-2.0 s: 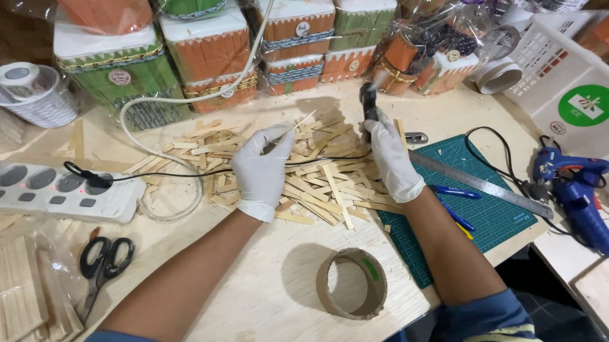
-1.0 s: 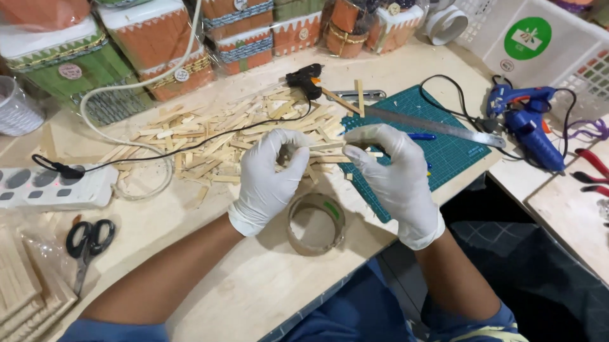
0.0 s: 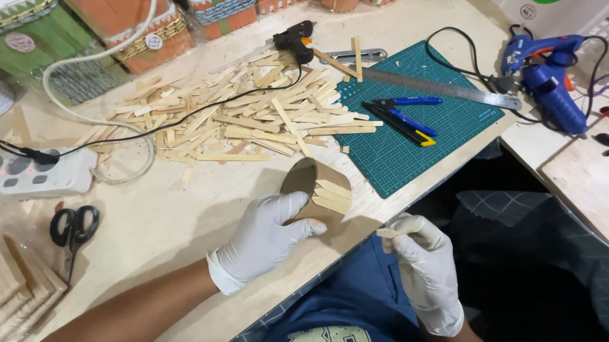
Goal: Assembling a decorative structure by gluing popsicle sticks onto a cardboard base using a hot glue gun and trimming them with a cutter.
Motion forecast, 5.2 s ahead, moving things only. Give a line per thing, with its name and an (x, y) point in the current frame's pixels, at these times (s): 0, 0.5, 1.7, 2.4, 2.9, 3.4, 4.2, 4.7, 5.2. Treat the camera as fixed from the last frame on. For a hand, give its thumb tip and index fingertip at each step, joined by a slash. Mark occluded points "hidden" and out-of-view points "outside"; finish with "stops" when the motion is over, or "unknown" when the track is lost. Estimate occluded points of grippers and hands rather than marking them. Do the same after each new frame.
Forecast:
short pointed popsicle stick: (389, 234) (330, 220) (323, 221) (323, 224) (321, 222) (322, 217) (317, 228) (319, 223) (320, 222)
left hand: (323, 221)/(282, 220) (326, 228)/(311, 226) (317, 220)/(320, 218) (318, 222)/(308, 230) (315, 219)/(295, 234) (315, 213)/(320, 222) (320, 222)/(313, 225) (317, 215)/(310, 225) (316, 220)/(321, 226)
right hand: (394, 237)/(389, 238) (348, 228)/(354, 230) (362, 215)/(361, 242) (340, 227)/(346, 237) (340, 223)/(347, 241) (344, 227)/(344, 219) (335, 232)/(349, 242) (340, 232)/(349, 233) (339, 229)/(347, 230)

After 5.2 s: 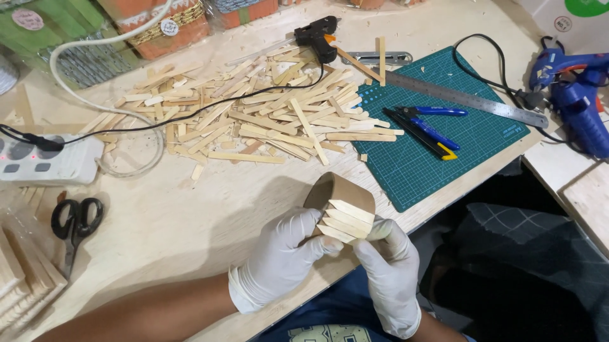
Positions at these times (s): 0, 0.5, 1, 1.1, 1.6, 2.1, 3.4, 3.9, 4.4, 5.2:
cardboard ring with glued sticks: (339, 208) (337, 209) (348, 227) (358, 242) (426, 193) (455, 43) (446, 57) stops
long popsicle stick: hidden hidden hidden hidden hidden hidden hidden (368, 118) (352, 149) (297, 171)
left hand: (336, 235)/(338, 239) (340, 238)/(325, 242) (345, 267)/(341, 248) (355, 267)/(363, 258) (326, 291)/(338, 230) (331, 256)/(340, 202) (300, 170)/(310, 146) (291, 161)/(301, 144) (307, 178)/(302, 144) (295, 173)/(295, 185)
right hand: (356, 243)/(362, 243) (351, 245)/(357, 247) (367, 304)/(393, 194) (362, 313)/(368, 214) (408, 236)/(445, 176) (433, 59)/(473, 22) (365, 138)/(369, 113) (387, 112)/(389, 109) (390, 157)/(389, 154) (413, 140)/(435, 125)

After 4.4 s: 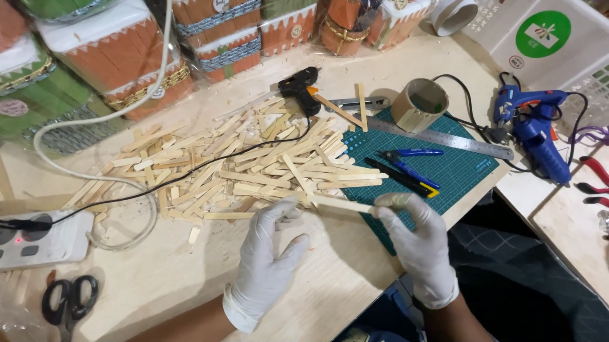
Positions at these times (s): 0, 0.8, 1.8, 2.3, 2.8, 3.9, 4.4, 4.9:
long popsicle stick: (341, 203) (290, 229) (283, 211) (288, 196) (290, 196) (293, 196) (289, 189) (289, 188)
black and yellow utility knife: (402, 178) (399, 176) (395, 173) (357, 181) (337, 185) (340, 191) (331, 176) (307, 179)
left hand: (301, 237)/(293, 205) (288, 230)/(289, 244) (282, 210)/(297, 213) (286, 195)/(294, 206) (289, 196)/(300, 205) (290, 197)/(298, 208) (289, 191)/(299, 198) (285, 185)/(298, 196)
right hand: (377, 210)/(376, 208) (395, 184)/(414, 168) (398, 183)/(395, 181) (365, 192)/(344, 191) (345, 211)/(321, 200) (355, 205)/(337, 228) (338, 181)/(337, 184) (313, 185)/(314, 174)

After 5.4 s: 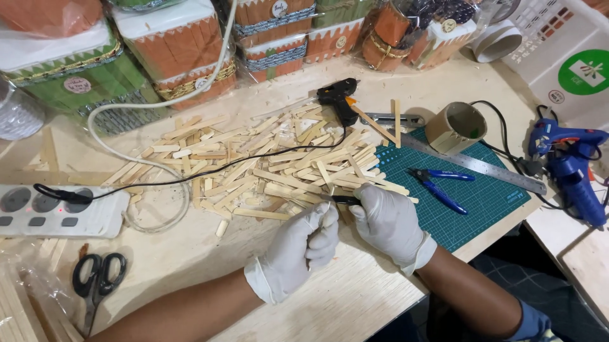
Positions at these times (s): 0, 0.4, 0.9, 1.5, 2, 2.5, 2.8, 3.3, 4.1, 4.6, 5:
long popsicle stick: (328, 207) (328, 220) (329, 232) (329, 230) (329, 244) (335, 237) (339, 220) (325, 214) (334, 251) (339, 253) (336, 236)
black and yellow utility knife: (346, 200) (351, 204) (416, 149) (349, 209) (347, 216) (382, 164) (367, 199) (352, 201) (355, 222) (375, 180) (358, 222)
left hand: (326, 202)/(324, 225) (327, 208)/(325, 233) (326, 225)/(328, 253) (328, 219)/(335, 237) (328, 229)/(334, 249) (334, 234)/(336, 267) (334, 219)/(346, 234) (328, 213)/(332, 227) (338, 233)/(339, 258) (342, 252)/(350, 260) (337, 237)/(347, 247)
right hand: (356, 207)/(361, 204) (360, 208)/(367, 198) (420, 158)/(423, 164) (360, 213)/(360, 204) (356, 220)/(361, 212) (387, 170)/(390, 179) (352, 216)/(343, 211) (366, 205)/(363, 210) (354, 226)/(367, 225) (384, 188)/(384, 199) (366, 226)/(362, 223)

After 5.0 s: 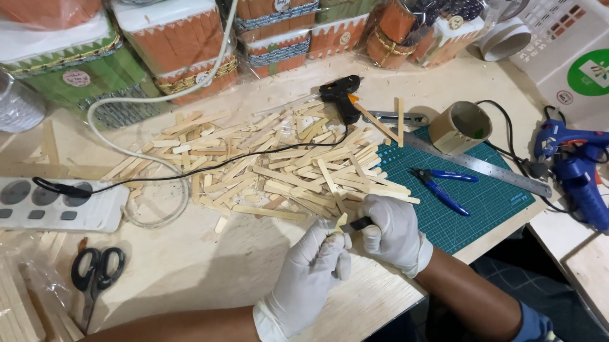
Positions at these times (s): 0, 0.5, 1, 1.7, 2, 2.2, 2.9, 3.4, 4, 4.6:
long popsicle stick: (337, 237) (336, 259) (341, 256) (338, 247) (340, 278) (344, 279) (342, 230) (331, 193) (317, 199) (340, 209)
black and yellow utility knife: (360, 223) (356, 229) (375, 191) (354, 229) (358, 238) (380, 183) (382, 204) (399, 181) (387, 178) (403, 184)
left hand: (338, 238)/(348, 249) (341, 247)/(346, 261) (343, 254)/(349, 268) (338, 242)/(346, 263) (348, 260)/(355, 277) (348, 269)/(355, 263) (345, 231)/(341, 249) (332, 199)/(340, 169) (316, 190)/(334, 197) (327, 197)/(348, 199)
right hand: (367, 228)/(363, 225) (363, 234)/(364, 226) (385, 203)/(381, 207) (363, 230)/(357, 226) (363, 235)/(370, 226) (386, 195)/(383, 199) (354, 216)/(362, 217) (376, 186)/(384, 201) (391, 178)/(375, 194) (375, 190)/(371, 188)

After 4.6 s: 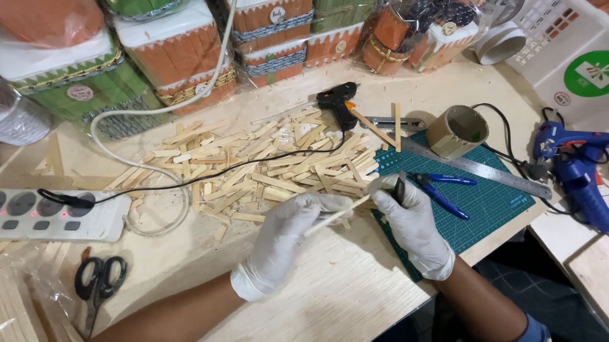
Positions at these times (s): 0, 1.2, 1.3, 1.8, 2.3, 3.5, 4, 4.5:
long popsicle stick: (337, 216) (340, 250) (343, 256) (350, 277) (348, 245) (324, 207) (333, 220) (336, 255)
black and yellow utility knife: (400, 190) (363, 219) (364, 224) (392, 189) (378, 215) (395, 192) (363, 212) (355, 221)
left hand: (323, 205)/(344, 206) (344, 240)/(342, 257) (347, 247)/(341, 262) (355, 269)/(353, 286) (340, 250)/(343, 263) (324, 203)/(347, 208) (333, 222)/(349, 240) (340, 237)/(352, 263)
right hand: (372, 196)/(368, 194) (374, 224)/(368, 225) (377, 228)/(370, 229) (402, 197)/(396, 207) (359, 224)/(363, 227) (380, 192)/(384, 206) (371, 218)/(365, 222) (365, 228)/(362, 228)

